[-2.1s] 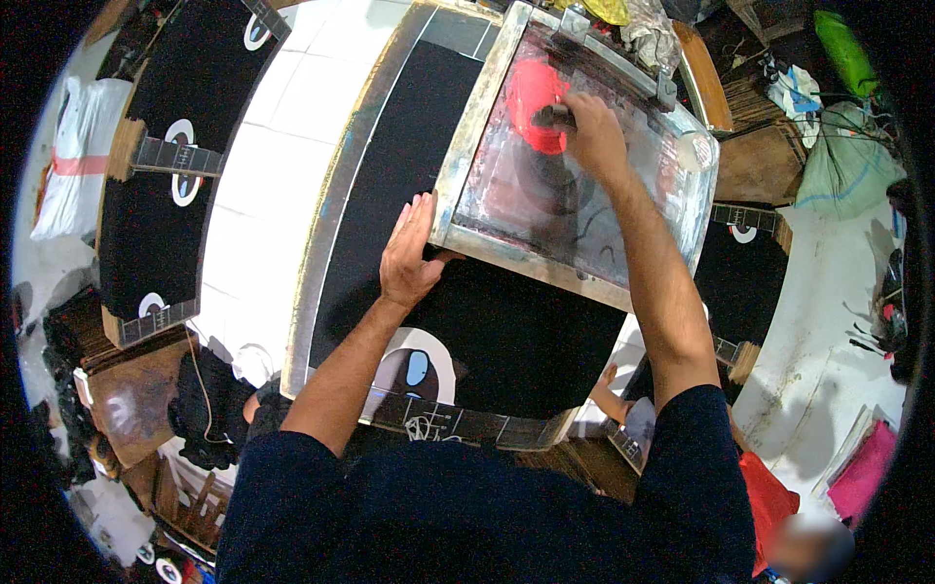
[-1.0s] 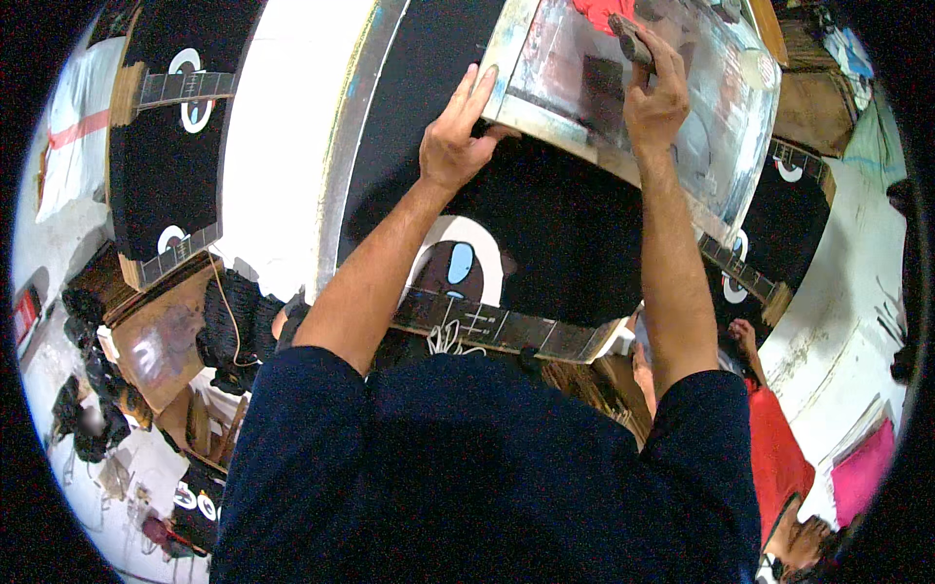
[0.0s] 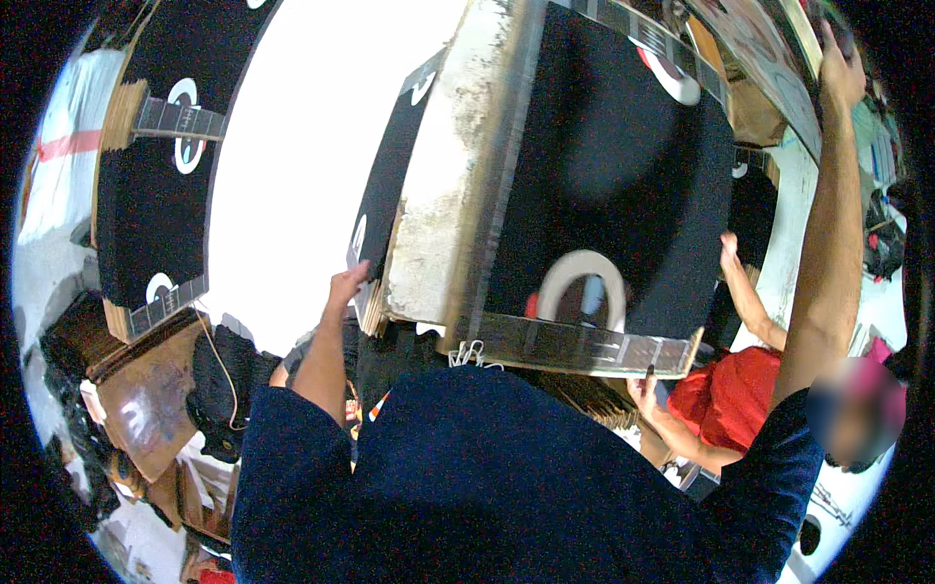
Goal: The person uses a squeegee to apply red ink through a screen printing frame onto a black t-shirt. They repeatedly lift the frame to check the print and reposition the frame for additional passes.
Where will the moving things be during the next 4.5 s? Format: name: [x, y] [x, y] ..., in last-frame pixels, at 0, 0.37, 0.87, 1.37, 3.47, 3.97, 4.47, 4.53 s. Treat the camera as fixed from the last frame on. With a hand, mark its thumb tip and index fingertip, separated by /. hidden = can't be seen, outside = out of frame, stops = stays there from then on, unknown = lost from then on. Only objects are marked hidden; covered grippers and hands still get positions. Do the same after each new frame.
screen printing frame: [774, 58] [748, 31] [757, 28] [763, 22] hidden hidden hidden hidden
board with black printed fabric: [392, 168] [395, 174] [388, 172] [375, 83] [524, 195] [536, 177] [542, 158] [537, 153]
left hand: [366, 263]/[367, 264] [379, 290]/[375, 276] [343, 316]/[339, 308] [300, 134]/[295, 132] [375, 291]/[339, 285] [398, 272]/[355, 259] [413, 235]/[360, 217] [451, 194]/[394, 169]

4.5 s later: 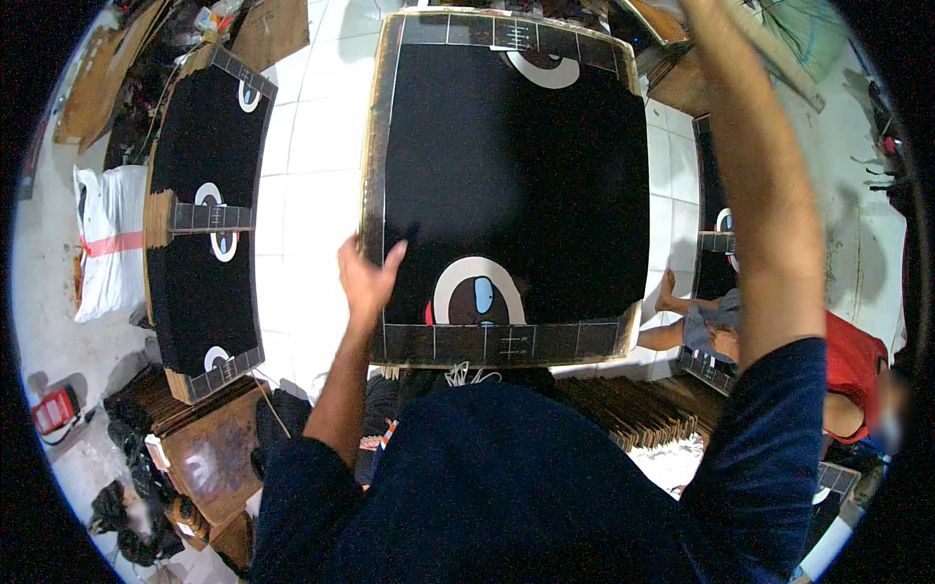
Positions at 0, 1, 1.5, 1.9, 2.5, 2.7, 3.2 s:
small dark squeegee: hidden [494, 44] [500, 42] [506, 39] [525, 63] [528, 69] [519, 66]
left hand: [405, 243]/[361, 232] [486, 204]/[446, 157] [483, 206]/[445, 159] [483, 204]/[447, 157] [486, 191]/[448, 149] stops
right hand: outside [501, 48]/[489, 35] [509, 44]/[498, 31] [515, 47]/[506, 32] [532, 66]/[526, 51] [537, 76]/[527, 57] [531, 72]/[518, 51]

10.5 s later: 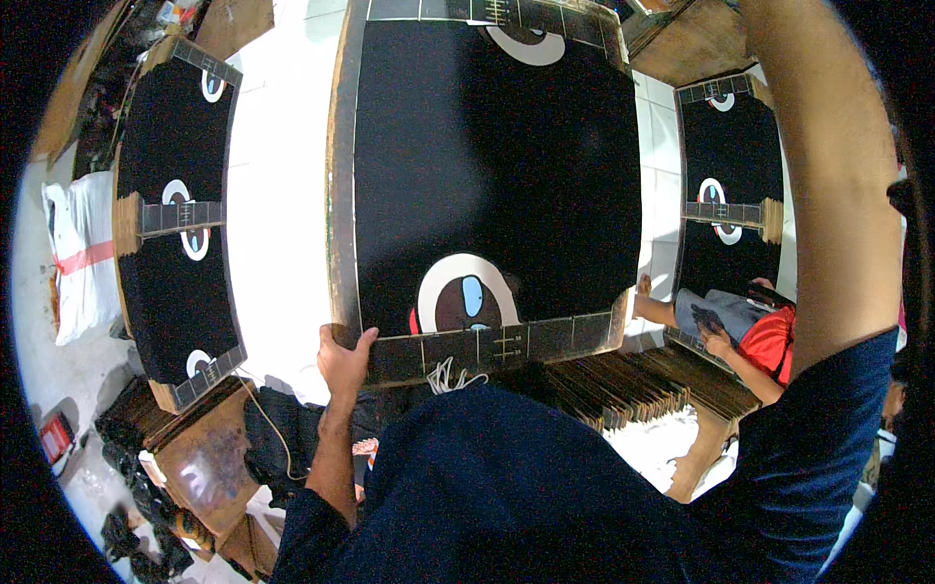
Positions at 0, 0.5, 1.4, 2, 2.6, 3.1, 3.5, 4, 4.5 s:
small dark squeegee: hidden hidden [516, 19] [494, 14] [512, 37] [497, 6] [522, 60] [643, 21] hidden
screen printing frame: hidden hidden [564, 59] [554, 59] [555, 56] [553, 54] [553, 63] [631, 48] hidden
board with black printed fabric: [489, 182] [490, 161] stops
left hand: [374, 327]/[336, 323] [379, 304]/[336, 300] [479, 162]/[417, 132] [482, 174]/[428, 130] [483, 169]/[431, 125] [480, 172]/[434, 127] [479, 171]/[434, 128] [505, 63]/[446, 10] [373, 288]/[374, 287]

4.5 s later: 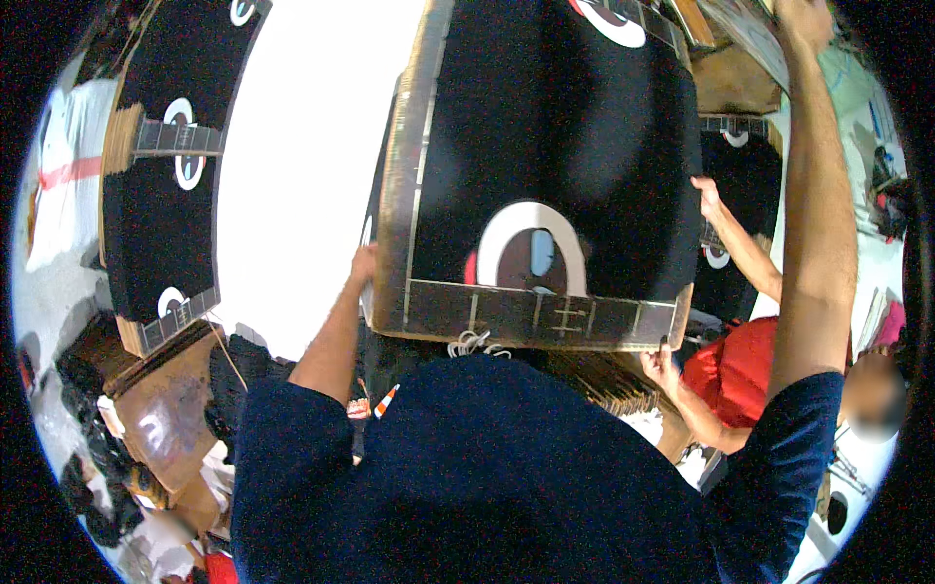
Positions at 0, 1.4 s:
left hand: [378, 239]/[378, 238] [281, 68]/[268, 79]

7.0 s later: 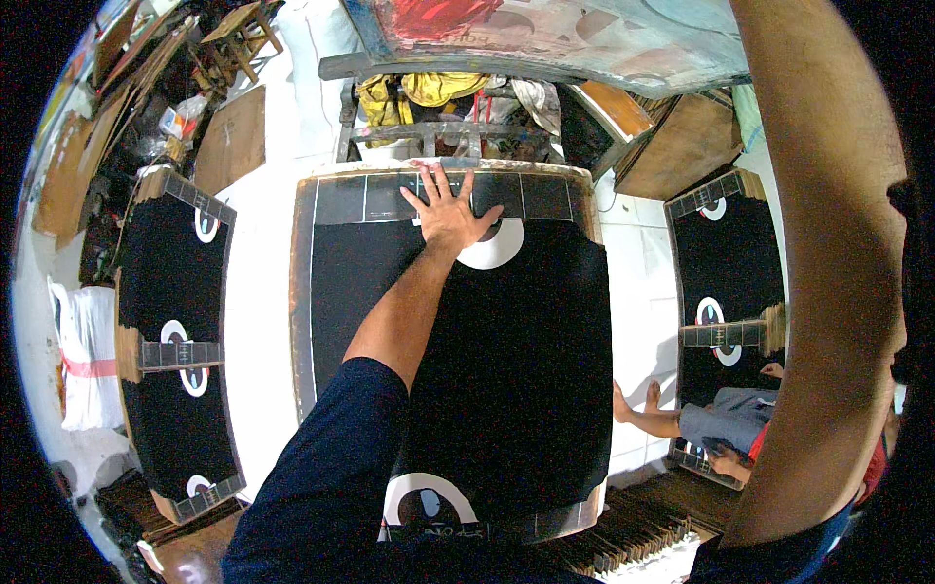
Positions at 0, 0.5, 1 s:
left hand: [498, 211]/[466, 169] [593, 288]/[588, 245] [602, 375]/[616, 338]

